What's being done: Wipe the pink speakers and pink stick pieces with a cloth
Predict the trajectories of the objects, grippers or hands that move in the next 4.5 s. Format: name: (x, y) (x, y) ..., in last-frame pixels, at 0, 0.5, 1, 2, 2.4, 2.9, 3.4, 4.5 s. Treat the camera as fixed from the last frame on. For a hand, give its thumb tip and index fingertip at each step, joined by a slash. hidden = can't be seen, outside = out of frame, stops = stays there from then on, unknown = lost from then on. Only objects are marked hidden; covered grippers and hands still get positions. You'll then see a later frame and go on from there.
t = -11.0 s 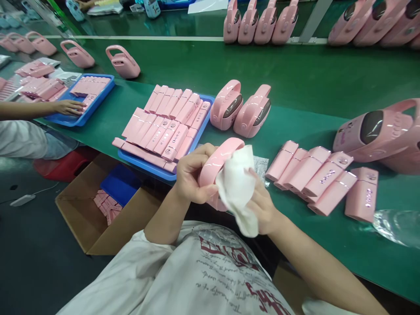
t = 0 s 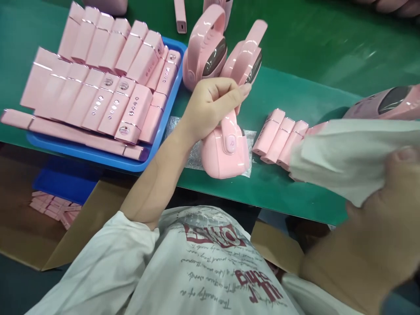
white wiping cloth: hidden (235, 157) (244, 147) (258, 144) (270, 152) (261, 154) (245, 142) (291, 110)
pink speaker with handle: (225, 144) (217, 143) (218, 145) (223, 143) (223, 144) (220, 147) (213, 163) (271, 142)
left hand: (251, 85)/(235, 115) (242, 91)/(219, 116) (230, 98)/(212, 118) (230, 96)/(213, 116) (227, 97)/(212, 116) (233, 94)/(212, 120) (205, 86)/(190, 128) (252, 134)/(259, 108)

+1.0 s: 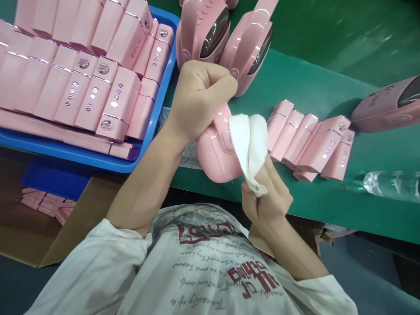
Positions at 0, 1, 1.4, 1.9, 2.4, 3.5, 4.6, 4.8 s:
white wiping cloth: (250, 147) (266, 144) (281, 153) (268, 154) (251, 140) (309, 102) (316, 115) (347, 92)
pink speaker with handle: (219, 144) (225, 141) (224, 142) (221, 147) (213, 168) (284, 142) (286, 152) (301, 148)
left hand: (235, 86)/(212, 111) (234, 83)/(214, 109) (231, 84)/(212, 109) (240, 80)/(212, 113) (203, 63)/(184, 124) (268, 136)/(272, 99) (272, 154)/(279, 102) (269, 148)/(279, 103)
right hand: (245, 180)/(253, 154) (262, 163)/(249, 140) (289, 174)/(267, 154) (282, 167)/(261, 143) (257, 147)/(221, 149) (340, 102)/(298, 104) (365, 77)/(314, 82) (387, 76)/(354, 69)

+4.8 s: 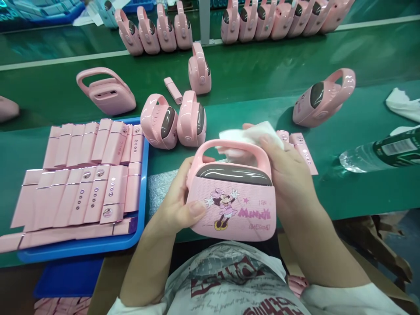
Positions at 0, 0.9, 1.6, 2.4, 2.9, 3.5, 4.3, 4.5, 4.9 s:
white wiping cloth: (251, 140) (224, 155) (235, 160) (245, 155) (250, 152) (227, 151) (269, 109) (265, 76) (147, 71)
pink speaker with handle: (232, 192) (244, 211) (245, 212) (244, 218) (242, 222) (237, 211) (219, 205) (201, 199) (122, 171)
left hand: (204, 207)/(213, 163) (228, 227)/(232, 167) (224, 240)/(233, 171) unknown
right hand: (260, 130)/(248, 126) (228, 165)/(238, 178) (240, 162)/(220, 169) unknown

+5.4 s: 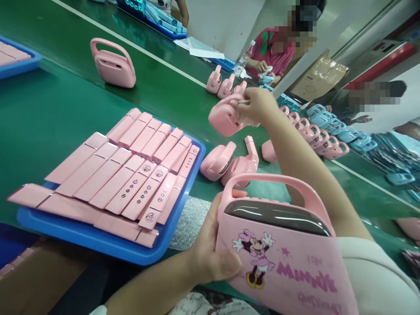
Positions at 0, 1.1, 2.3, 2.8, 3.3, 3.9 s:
white wiping cloth: (241, 105) hidden (229, 111) (260, 197) (258, 162) (281, 180)
pink speaker with handle: (279, 245) outside (236, 223) (258, 210) (283, 232) (274, 228)
pink speaker with handle: (226, 116) (283, 229) (255, 256) stops
pink speaker with handle: (241, 170) (241, 170) (224, 114) (235, 120) stops
pink stick piece: hidden hidden hidden hidden (243, 162) (241, 143)
left hand: (238, 263)/(246, 194) outside/(287, 243) (192, 212)/(221, 191) (236, 213)/(234, 180) (271, 250)/(252, 195) (261, 239)/(248, 191)
right hand: (234, 105)/(241, 108) (275, 222)/(260, 209) (226, 101)/(225, 101) (256, 204)/(258, 197) (250, 147)/(253, 148) (288, 167)/(286, 161)

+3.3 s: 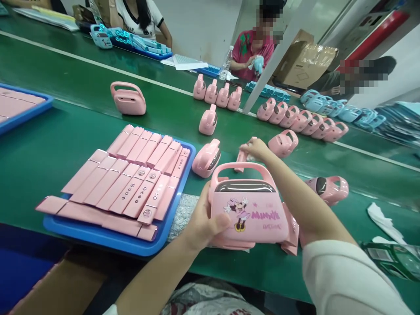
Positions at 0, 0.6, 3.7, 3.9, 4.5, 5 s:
white wiping cloth: (249, 156) (265, 167) (267, 278) (287, 282) (355, 282) (335, 288)
pink speaker with handle: (248, 205) (242, 203) outside hidden hidden hidden
pink stick piece: (241, 159) (239, 142) stops
right hand: (239, 142)/(242, 143) (269, 154)/(267, 149) (292, 287)/(256, 258) (310, 297)/(271, 278) (363, 283)/(320, 267) unknown

